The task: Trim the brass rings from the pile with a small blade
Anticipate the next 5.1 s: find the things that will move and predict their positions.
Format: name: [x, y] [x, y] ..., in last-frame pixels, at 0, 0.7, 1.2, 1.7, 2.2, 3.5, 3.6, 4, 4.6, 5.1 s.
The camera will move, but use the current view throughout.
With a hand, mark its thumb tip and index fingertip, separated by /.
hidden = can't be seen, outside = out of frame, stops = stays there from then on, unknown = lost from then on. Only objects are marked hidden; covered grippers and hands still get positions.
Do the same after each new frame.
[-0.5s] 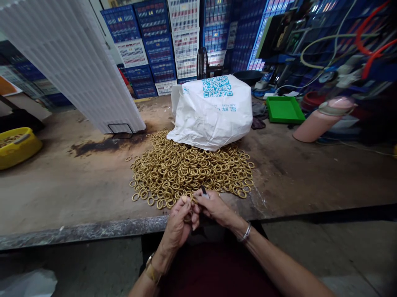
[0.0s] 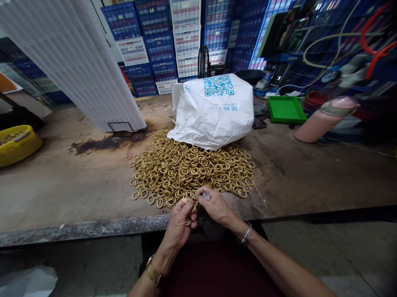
small blade: [207, 196] [205, 199] [204, 205] [205, 200] [206, 198] [206, 200] [206, 198] [209, 198] [201, 211] [201, 200]
small bunch of brass rings: [188, 221] [187, 222] [187, 221] [193, 222] [192, 225] [197, 218] [197, 217] [196, 220] [196, 221] [181, 250]
left hand: [191, 201]/[190, 205] [194, 202]/[193, 205] [193, 202]/[192, 205] [197, 207]/[195, 210] [200, 214]/[200, 212] [198, 207]/[197, 212] [198, 207]/[198, 212] [195, 206]/[195, 210] [196, 212]/[195, 217] [190, 237]/[187, 244]
right hand: [197, 197]/[197, 200] [196, 202]/[194, 200] [205, 207]/[202, 209] [208, 204]/[204, 204] [197, 202]/[197, 207] [197, 202]/[201, 206] [196, 201]/[201, 207] [201, 201]/[201, 206] [206, 212]/[200, 212] [200, 202]/[198, 194]

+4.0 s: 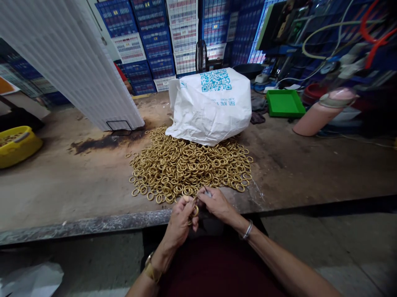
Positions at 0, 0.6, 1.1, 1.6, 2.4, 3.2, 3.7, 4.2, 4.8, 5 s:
small blade: [207, 192] [200, 205] [199, 195] [195, 192] [211, 189] [212, 188] [205, 202] [217, 188] stops
small bunch of brass rings: [194, 214] [194, 215] [181, 244] hidden hidden hidden hidden hidden hidden hidden
brass ring: [195, 200] [189, 205] hidden hidden hidden hidden hidden hidden hidden hidden
brass ring: hidden hidden hidden hidden [196, 193] [201, 197] [198, 199] [197, 204] [198, 214] [199, 215]
left hand: [193, 200]/[193, 204] [194, 206]/[193, 211] [189, 231]/[186, 237] [205, 237]/[206, 236] [192, 193]/[194, 197] [199, 198]/[201, 203] [198, 198]/[199, 203] [197, 205]/[198, 211] [197, 201]/[198, 209] [201, 200]/[202, 202]
right hand: [199, 196]/[199, 200] [204, 207]/[199, 206] [198, 197]/[197, 189] [196, 193]/[194, 193] [200, 190]/[200, 190] [203, 189]/[204, 196] [206, 204]/[202, 206] [215, 188]/[214, 188] [220, 191]/[218, 189] [220, 190]/[218, 191]

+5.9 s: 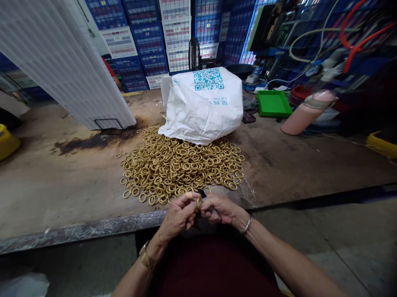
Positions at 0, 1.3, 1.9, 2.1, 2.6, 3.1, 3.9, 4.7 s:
small blade: [202, 194] [204, 197] [199, 205] [199, 206] [197, 208] [197, 206] [212, 191] [205, 190]
brass ring: [199, 203] [191, 203] [192, 205] [192, 206] [189, 208] [189, 207] [186, 209] hidden
left hand: [196, 203]/[199, 197] [191, 203]/[191, 210] [189, 203]/[190, 209] [190, 205]/[188, 211] [187, 204]/[187, 210] [187, 206]/[187, 210] [184, 210]/[183, 215] [195, 206]/[194, 200]
right hand: [203, 211]/[205, 212] [192, 200]/[195, 204] [198, 208]/[195, 210] [197, 210]/[195, 214] [198, 211]/[194, 212] [199, 209]/[195, 209] [211, 192]/[209, 190] [197, 200]/[200, 197]

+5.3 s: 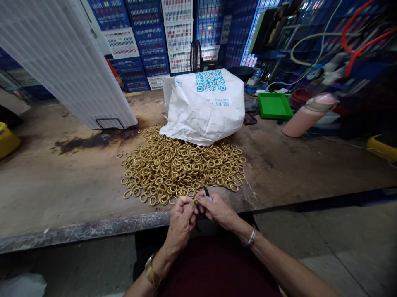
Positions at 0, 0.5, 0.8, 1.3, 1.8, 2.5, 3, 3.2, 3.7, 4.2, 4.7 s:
small blade: [207, 194] [208, 193] [199, 206] [199, 206] [198, 207] [204, 188] [212, 183] [217, 180] [212, 190] [215, 185] [210, 198]
bunch of brass rings: hidden hidden hidden hidden hidden [187, 222] [188, 217] [193, 211] hidden hidden hidden
left hand: [192, 202]/[191, 203] [192, 203]/[194, 209] [192, 202]/[193, 209] [191, 202]/[191, 209] [191, 203]/[191, 209] [191, 205]/[191, 213] [190, 200]/[192, 205] [195, 194]/[197, 191] [199, 197]/[201, 200] [203, 192]/[204, 200] [208, 191]/[207, 201]
right hand: [197, 195]/[198, 201] [200, 196]/[199, 201] [202, 209]/[198, 211] [202, 208]/[198, 209] [202, 210]/[198, 210] [203, 189]/[201, 183] [204, 183]/[205, 185] [205, 183]/[206, 185] [201, 189]/[201, 192] [206, 186]/[206, 193] [211, 200]/[208, 202]

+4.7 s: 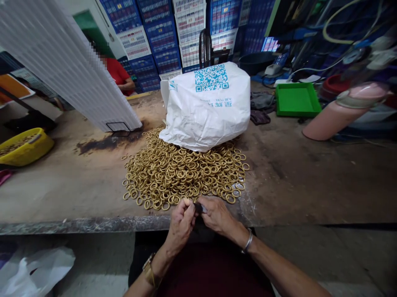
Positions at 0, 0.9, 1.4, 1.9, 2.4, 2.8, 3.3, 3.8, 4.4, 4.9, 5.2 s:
small blade: [201, 208] [200, 195] [201, 192] [198, 197] [196, 204] [197, 205] [197, 213] [192, 215] [193, 193] [192, 191] [197, 197]
bunch of brass rings: hidden [177, 230] [172, 226] hidden hidden hidden hidden hidden [169, 231] [170, 224] hidden
brass ring: [194, 205] [183, 217] hidden hidden hidden hidden hidden hidden hidden hidden hidden
brass ring: hidden hidden hidden [186, 208] [183, 211] [184, 212] [184, 211] [181, 216] hidden hidden hidden
left hand: [194, 203]/[194, 212] [182, 214]/[186, 222] [174, 209]/[175, 217] [182, 210]/[186, 202] [183, 214]/[187, 217] [181, 214]/[184, 221] [179, 213]/[181, 220] [181, 217]/[181, 227] [173, 214]/[177, 214] [174, 209]/[175, 214] [178, 203]/[181, 198]
right hand: [202, 209]/[199, 212] [199, 197]/[197, 192] [195, 191]/[195, 194] [187, 206]/[189, 201] [184, 205]/[189, 210] [186, 207]/[189, 212] [190, 214]/[189, 218] [192, 217]/[189, 218] [190, 195]/[191, 190] [193, 193]/[193, 192] [191, 197]/[188, 195]

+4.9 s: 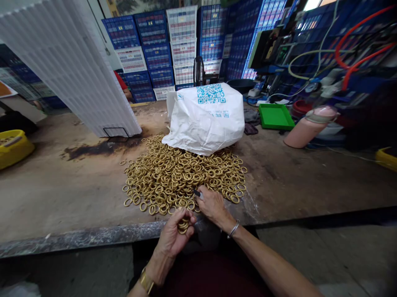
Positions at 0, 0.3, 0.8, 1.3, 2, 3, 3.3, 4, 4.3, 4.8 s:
small blade: [198, 194] [205, 198] [208, 196] [205, 197] [205, 201] [198, 214] [209, 197] [208, 193] [211, 194] [208, 198]
bunch of brass rings: [183, 225] hidden hidden hidden hidden hidden [190, 235] [185, 226] hidden hidden
brass ring: hidden [195, 199] [196, 200] [196, 203] [194, 206] [191, 211] [194, 215] hidden hidden hidden
brass ring: hidden hidden hidden hidden hidden hidden hidden hidden [199, 199] [198, 209]
left hand: [186, 209]/[187, 215] [190, 203]/[190, 200] [194, 199]/[195, 208] [196, 204]/[198, 211] [193, 209]/[196, 218] [190, 209]/[192, 218] [192, 215]/[196, 223] [187, 211]/[188, 215] [190, 204]/[189, 203] [194, 209]/[197, 206]
right hand: [199, 196]/[199, 195] [200, 198]/[196, 197] [198, 197]/[197, 198] [196, 199]/[198, 204] [195, 204]/[197, 209] [201, 216]/[196, 216] [208, 199]/[206, 197] [204, 193]/[202, 195] [202, 198]/[201, 199] [196, 203]/[198, 203]

